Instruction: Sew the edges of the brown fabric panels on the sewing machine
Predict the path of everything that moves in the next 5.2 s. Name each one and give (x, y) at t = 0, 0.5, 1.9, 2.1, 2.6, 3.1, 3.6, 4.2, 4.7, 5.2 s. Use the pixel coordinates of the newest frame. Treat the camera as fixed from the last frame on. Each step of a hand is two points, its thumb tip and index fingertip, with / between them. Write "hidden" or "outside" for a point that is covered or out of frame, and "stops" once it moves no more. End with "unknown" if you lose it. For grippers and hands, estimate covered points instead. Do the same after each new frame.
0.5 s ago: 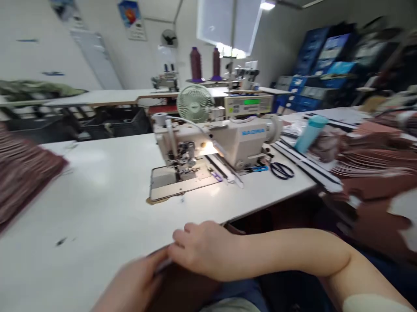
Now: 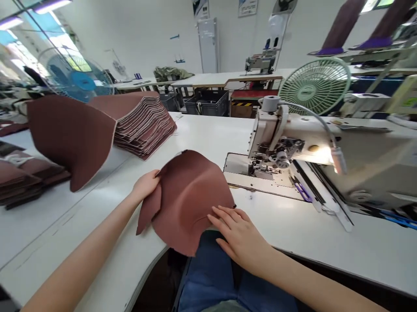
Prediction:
curved brown fabric panel: (189, 201) (170, 183) (192, 197) (192, 199) (190, 201) (216, 231) (228, 226) (229, 237) (235, 229) (245, 191)
brown panel with pale grey backing and black line: (73, 134) (73, 134) (73, 134) (73, 134) (109, 157) (143, 179) (177, 201) (185, 206) (189, 203) (186, 201)
left hand: (160, 176)/(164, 172) (131, 197)/(134, 182) (44, 144)/(61, 141) (75, 147)/(65, 133) unknown
right hand: (218, 236)/(207, 217) (220, 174)/(210, 176) (230, 198)/(217, 189) (233, 196)/(217, 189) (230, 196)/(219, 188) (232, 207)/(221, 199) (233, 211)/(227, 205) (232, 223)/(229, 216) (231, 225)/(229, 218) (228, 225)/(227, 222)

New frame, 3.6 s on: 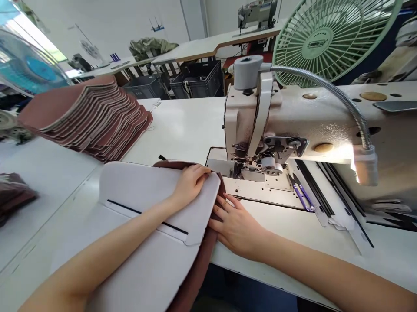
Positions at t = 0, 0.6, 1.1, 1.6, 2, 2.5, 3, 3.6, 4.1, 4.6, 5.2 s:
curved brown fabric panel: (199, 264) (199, 281) (201, 282) (223, 208) (224, 205) (224, 207) (224, 208) (234, 208) (234, 209) (234, 210) (233, 234)
brown panel with pale grey backing and black line: (134, 234) (143, 241) (143, 241) (138, 241) (140, 236) (139, 236) (141, 235) (156, 227) (157, 228) (157, 227) (154, 228)
left hand: (203, 174)/(209, 174) (218, 183)/(215, 172) (212, 175)/(220, 173) (220, 185)/(228, 176) (221, 184)/(230, 175) (223, 184)/(231, 176) (223, 183)/(231, 176) (233, 178)/(239, 173) (233, 177)/(239, 174) (234, 177)/(239, 176) (231, 185)/(239, 177)
right hand: (212, 233)/(206, 222) (209, 251)/(208, 237) (208, 254)/(208, 240) (203, 256)/(205, 246) (204, 255)/(204, 244) (204, 255)/(205, 245) (205, 253)/(205, 244) (219, 247)/(218, 238) (217, 248)/(215, 238) (217, 249)/(215, 237) (220, 247)/(218, 239)

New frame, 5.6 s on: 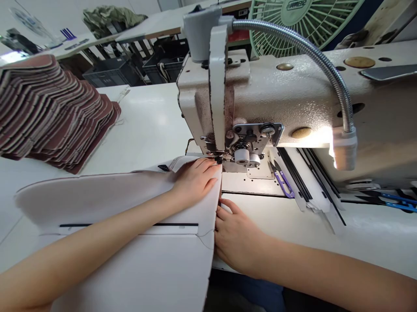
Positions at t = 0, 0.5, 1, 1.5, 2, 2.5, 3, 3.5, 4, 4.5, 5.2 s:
curved brown fabric panel: (214, 253) (213, 285) (169, 140) (201, 267) (211, 256) (210, 230) (212, 214) (211, 201) (209, 190) (164, 97) (156, 104)
brown panel with pale grey backing and black line: (127, 247) (130, 239) (128, 217) (124, 212) (125, 200) (124, 179) (126, 166) (130, 158) (133, 152) (129, 164) (137, 175)
left hand: (214, 177)/(219, 167) (210, 185)/(220, 171) (202, 254)/(222, 209) (193, 233)/(221, 215) (192, 226)/(217, 209) (197, 206)/(219, 195) (200, 192)/(214, 193) (203, 185)/(213, 183) (197, 183)/(206, 178) unknown
right hand: (208, 243)/(209, 237) (209, 259)/(202, 246) (208, 249)/(202, 239) (208, 259)/(198, 238) (213, 250)/(205, 230) (220, 236)/(208, 218) (223, 218)/(212, 202) (228, 209)/(212, 190) (223, 192)/(213, 180) (218, 187)/(210, 180) (220, 183)/(212, 177)

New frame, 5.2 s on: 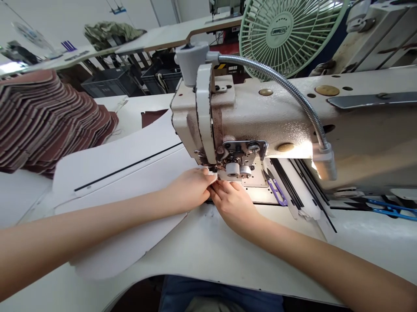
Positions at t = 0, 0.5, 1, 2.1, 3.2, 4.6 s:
curved brown fabric panel: (153, 118) (148, 119) (140, 121) (126, 128) (124, 159) (163, 185)
brown panel with pale grey backing and black line: (134, 186) (138, 186) (143, 182) (152, 174) (109, 254) (124, 270)
left hand: (203, 186)/(211, 188) (201, 187)/(209, 189) (203, 186)/(212, 185) (208, 179)/(211, 181) (152, 240)/(167, 222) (203, 194)/(217, 179)
right hand: (216, 192)/(208, 186) (218, 193)/(211, 193) (226, 188)/(214, 183) (223, 187)/(215, 183) (218, 200)/(199, 193) (208, 217)/(213, 217)

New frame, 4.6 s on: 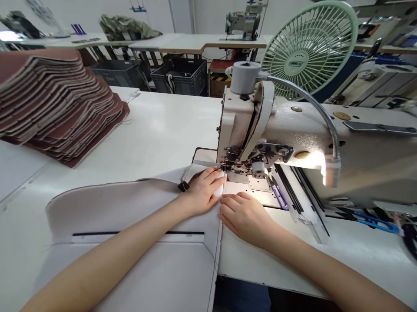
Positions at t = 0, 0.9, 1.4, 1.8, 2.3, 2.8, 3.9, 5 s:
curved brown fabric panel: (176, 178) (179, 176) (179, 175) (174, 175) (178, 170) (180, 171) (188, 170) (181, 168)
brown panel with pale grey backing and black line: (134, 256) (125, 254) (126, 257) (130, 251) (139, 244) (138, 247) (150, 229) (154, 229)
long grey strip with black edge: hidden (307, 210) outside (246, 259) (243, 251) (243, 252) (217, 247) (219, 255)
left hand: (212, 192)/(226, 179) (229, 227)/(221, 218) (220, 211)/(221, 204) (220, 208)/(218, 209) (220, 202)/(218, 202) (220, 202)/(218, 203) (214, 189)/(209, 187) (214, 186)/(220, 179)
right hand: (219, 212)/(221, 213) (306, 202)/(300, 196) outside (245, 215)/(230, 209) (247, 215)/(232, 209) (248, 215)/(232, 209) (222, 211)/(215, 200) (222, 209)/(217, 207)

